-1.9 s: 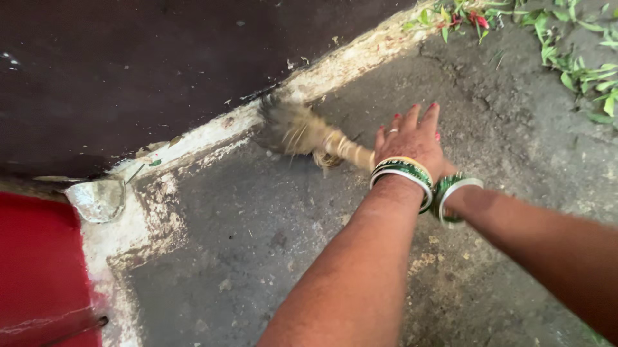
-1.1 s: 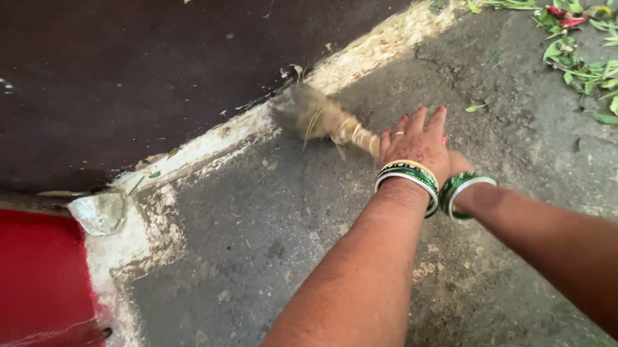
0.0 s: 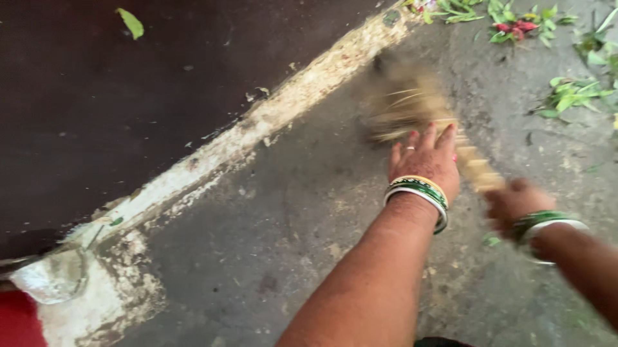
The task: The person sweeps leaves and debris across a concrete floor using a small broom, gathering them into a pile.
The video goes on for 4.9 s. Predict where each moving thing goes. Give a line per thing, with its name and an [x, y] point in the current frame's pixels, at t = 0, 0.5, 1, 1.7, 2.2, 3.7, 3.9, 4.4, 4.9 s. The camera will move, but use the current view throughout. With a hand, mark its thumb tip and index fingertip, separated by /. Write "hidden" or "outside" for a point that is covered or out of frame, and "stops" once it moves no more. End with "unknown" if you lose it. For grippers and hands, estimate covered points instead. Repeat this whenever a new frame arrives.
short straw hand broom: [439, 123] [298, 142] [227, 198] [431, 82] [459, 110] [525, 141] [559, 149] outside [486, 98]
loose green leaves and debris: [565, 53] [565, 53] [565, 53] [520, 40] outside outside outside outside outside
left hand: [452, 155]/[450, 123] [401, 143]/[396, 110] [285, 190]/[274, 164] [365, 158]/[358, 129] [424, 163]/[423, 133] outside outside outside outside
right hand: [483, 192]/[488, 199] [398, 229]/[384, 231] [317, 249]/[317, 239] [451, 158]/[464, 162] [496, 169]/[499, 181] [591, 249]/[589, 254] outside outside [540, 174]/[538, 177]

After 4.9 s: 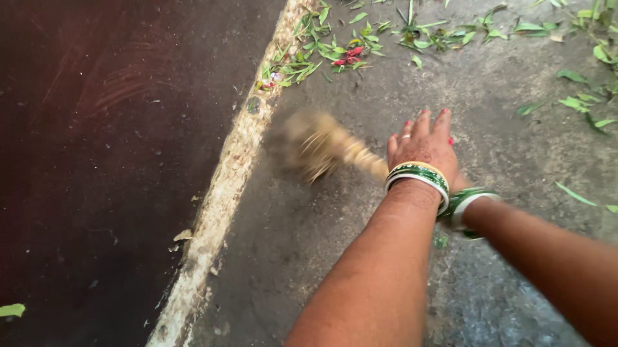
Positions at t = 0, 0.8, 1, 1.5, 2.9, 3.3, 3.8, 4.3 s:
short straw hand broom: [343, 147] [302, 152] [370, 100] [297, 119] [307, 64] [407, 26] [321, 66] outside
loose green leaves and debris: [575, 58] [575, 58] [451, 36] outside outside outside outside outside
left hand: [445, 139]/[442, 108] [407, 132]/[402, 103] [391, 143]/[386, 115] [356, 128]/[348, 102] [354, 85]/[343, 65] [368, 84]/[357, 63] [382, 66]/[372, 47] [398, 49]/[387, 28]
right hand: [419, 186]/[423, 184] [393, 183]/[397, 168] [419, 137]/[426, 141] [366, 147]/[381, 153] [365, 91]/[378, 86] [420, 54]/[422, 62] [382, 92]/[391, 83] [438, 69]/[453, 66]

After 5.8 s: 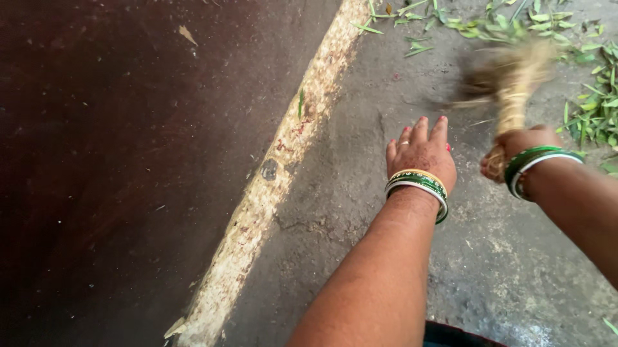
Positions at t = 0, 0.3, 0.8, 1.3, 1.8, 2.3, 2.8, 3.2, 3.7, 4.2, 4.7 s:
short straw hand broom: [513, 98] [394, 81] [530, 81] [419, 81] [473, 71] [530, 107] [368, 76] [545, 44] [400, 45] outside [470, 12]
loose green leaves and debris: [587, 72] [571, 64] [571, 79] [556, 50] [578, 61] [574, 57] [574, 57] [604, 22] [617, 6] outside [606, 32]
left hand: [443, 147]/[439, 116] [434, 132]/[433, 103] [422, 132]/[418, 105] [442, 121]/[433, 98] [440, 123]/[431, 99] [451, 123]/[439, 101] [458, 90]/[445, 67] [466, 76]/[448, 57] [480, 49]/[463, 30] [489, 31]/[475, 10] [464, 34]/[453, 15]
right hand: [498, 133]/[499, 138] [425, 132]/[433, 123] [503, 116]/[517, 118] [479, 134]/[484, 138] [475, 135]/[484, 133] [549, 159]/[551, 164] [435, 115]/[440, 116] [527, 83]/[531, 93] [453, 85]/[457, 89] [524, 52]/[528, 59] [486, 52]/[484, 63]

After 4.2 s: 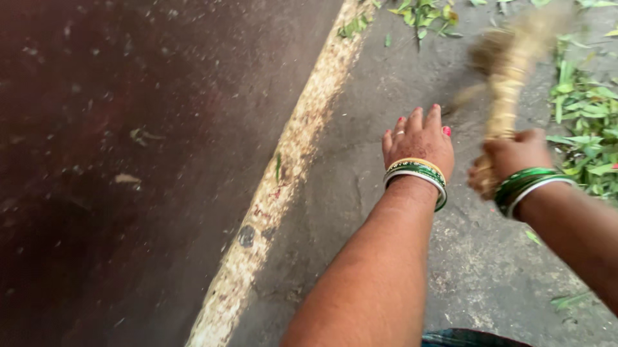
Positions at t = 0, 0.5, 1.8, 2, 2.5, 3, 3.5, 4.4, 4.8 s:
short straw hand broom: [508, 82] [435, 92] [395, 65] [512, 72] [371, 59] [461, 20] [480, 23] outside [408, 1]
loose green leaves and debris: [587, 116] [581, 104] [581, 104] [574, 81] [553, 74] [550, 56] [575, 46] outside outside
left hand: [446, 131]/[433, 105] [423, 129]/[413, 105] [418, 94]/[411, 73] [418, 95]/[412, 74] [418, 86]/[416, 64] [412, 67]/[409, 43] [423, 46]/[419, 23] [457, 17]/outside [476, 6]/outside
right hand: [488, 142]/[494, 145] [453, 134]/[452, 143] [421, 111]/[429, 110] [502, 102]/[497, 113] [413, 96]/[418, 103] [444, 64]/[460, 69] [480, 62]/[481, 70] [513, 26]/[523, 32] [451, 35]/[454, 42]

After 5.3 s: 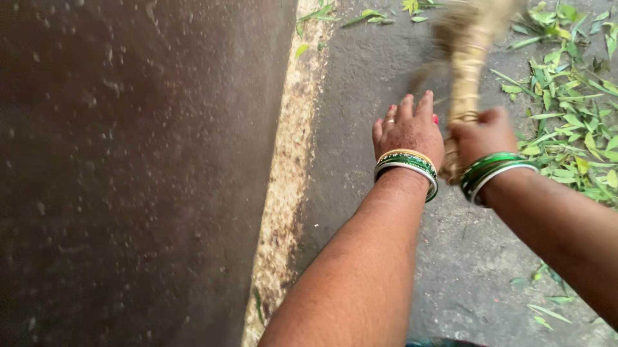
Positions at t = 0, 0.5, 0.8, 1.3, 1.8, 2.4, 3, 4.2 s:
short straw hand broom: [468, 60] [429, 72] [471, 46] [435, 53] [340, 48] outside [511, 1] outside
loose green leaves and debris: [570, 111] [555, 89] [550, 92] [550, 52] [550, 52] [575, 39] [582, 23] outside
left hand: [432, 117]/[424, 90] [413, 109]/[407, 82] [409, 97]/[402, 72] [418, 86]/[414, 58] [418, 55]/[415, 28] [430, 33]/[420, 6] [435, 32]/[425, 8] outside
right hand: [452, 118]/[469, 117] [447, 113]/[445, 120] [443, 94]/[468, 92] [440, 92]/[446, 99] [402, 72]/[395, 80] [418, 70]/[430, 64] [483, 52]/[481, 62] [391, 24]/[385, 15]

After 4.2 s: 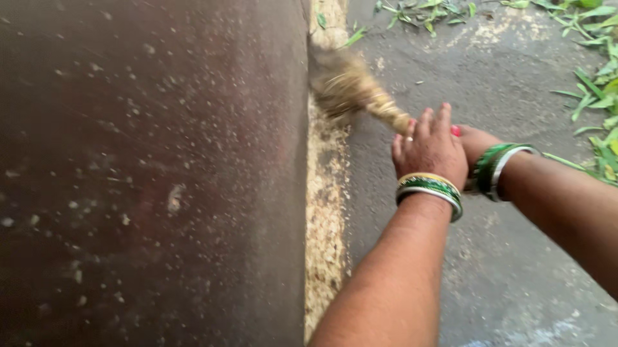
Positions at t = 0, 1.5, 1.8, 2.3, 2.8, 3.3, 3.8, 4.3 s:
short straw hand broom: [372, 99] [380, 58] [504, 47] [427, 62] [375, 69] [593, 97] [570, 76] outside
loose green leaves and debris: [599, 87] [599, 87] [552, 100] [540, 98] [540, 98] [595, 167] outside outside
left hand: [455, 128]/[444, 101] [418, 103]/[406, 95] [445, 102]/[449, 92] [436, 114]/[431, 100] [409, 106]/[401, 93] [501, 125]/[514, 116] [518, 131]/[524, 120] [606, 93]/[559, 85]
right hand: [428, 149]/[419, 141] [414, 91]/[410, 97] [456, 92]/[469, 91] [438, 110]/[432, 114] [412, 98]/[410, 96] [513, 123]/[526, 128] [527, 129]/[520, 130] [577, 108]/[593, 103]

